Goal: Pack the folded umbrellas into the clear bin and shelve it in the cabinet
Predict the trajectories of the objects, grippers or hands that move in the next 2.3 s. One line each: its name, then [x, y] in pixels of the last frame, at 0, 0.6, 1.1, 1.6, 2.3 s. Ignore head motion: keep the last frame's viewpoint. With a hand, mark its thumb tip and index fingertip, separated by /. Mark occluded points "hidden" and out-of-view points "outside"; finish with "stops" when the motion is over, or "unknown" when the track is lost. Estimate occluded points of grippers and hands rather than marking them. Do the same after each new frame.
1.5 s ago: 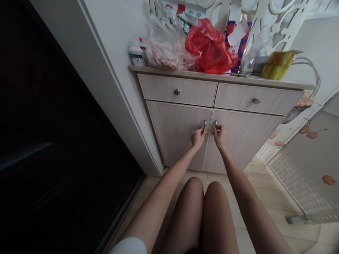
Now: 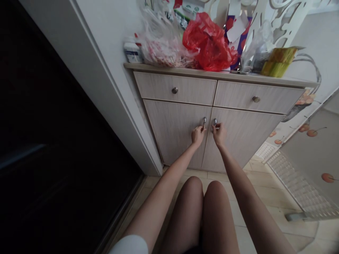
left cabinet door: [177, 133] [177, 134] [176, 136] [176, 136] [171, 144]
right cabinet door: [242, 140] [241, 141] [243, 145] [243, 145] [248, 153]
left hand: [205, 130]/[204, 130] [207, 130]/[205, 130] [192, 138]/[196, 128] [203, 133]/[201, 126] [185, 151]/[186, 152]
right hand: [213, 124]/[215, 127] [212, 123]/[215, 126] [225, 144]/[226, 128] [214, 137]/[217, 129] [238, 163]/[236, 164]

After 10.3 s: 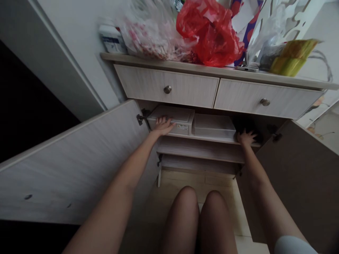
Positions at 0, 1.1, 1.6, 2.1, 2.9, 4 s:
left cabinet door: [82, 173] [82, 173] [103, 176] [124, 175] [168, 155] [172, 141]
right cabinet door: [294, 182] [294, 182] [292, 182] [278, 180] [245, 158] [244, 145]

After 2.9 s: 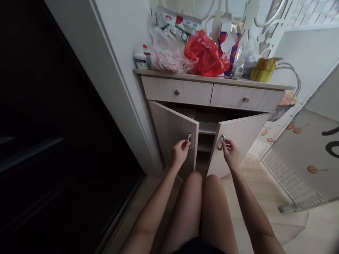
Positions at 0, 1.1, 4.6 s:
left cabinet door: [176, 139] [177, 132] [179, 133]
right cabinet door: [236, 145] [235, 136] [236, 137]
left hand: [189, 142]/[188, 143] [203, 125]/[203, 126] [195, 126]/[198, 136]
right hand: [223, 141]/[222, 141] [210, 122]/[208, 123] [218, 128]/[217, 136]

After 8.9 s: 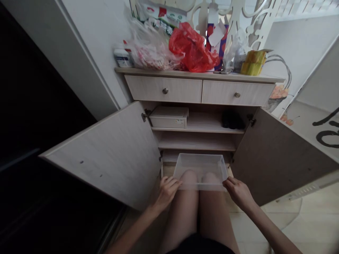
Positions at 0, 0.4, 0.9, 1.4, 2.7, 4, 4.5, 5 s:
navy patterned folded umbrella: [226, 119] [226, 119] [226, 119] hidden [198, 165] stops
dark navy folded umbrella: [233, 120] [233, 120] [233, 120] [233, 120] [233, 119] [200, 164] [200, 161] [200, 161]
left hand: [178, 184]/[184, 184] [178, 172]/[179, 165] [173, 172]/[176, 167] [175, 171]/[177, 165] unknown
right hand: [227, 183]/[225, 187] [221, 173]/[219, 167] [224, 125]/[223, 123] unknown

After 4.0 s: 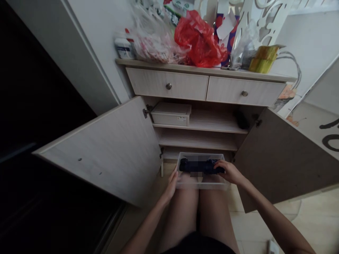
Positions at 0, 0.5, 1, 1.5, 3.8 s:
white box: [172, 114] [172, 114] [172, 114] [172, 114] [186, 120]
dark plaid folded umbrella: [241, 119] [240, 118] [238, 120] [223, 146] [219, 178]
right hand: [220, 173]/[213, 170] [234, 127]/[236, 125] [237, 127]/[240, 124] [240, 154]/[241, 149] [227, 166]/[221, 169]

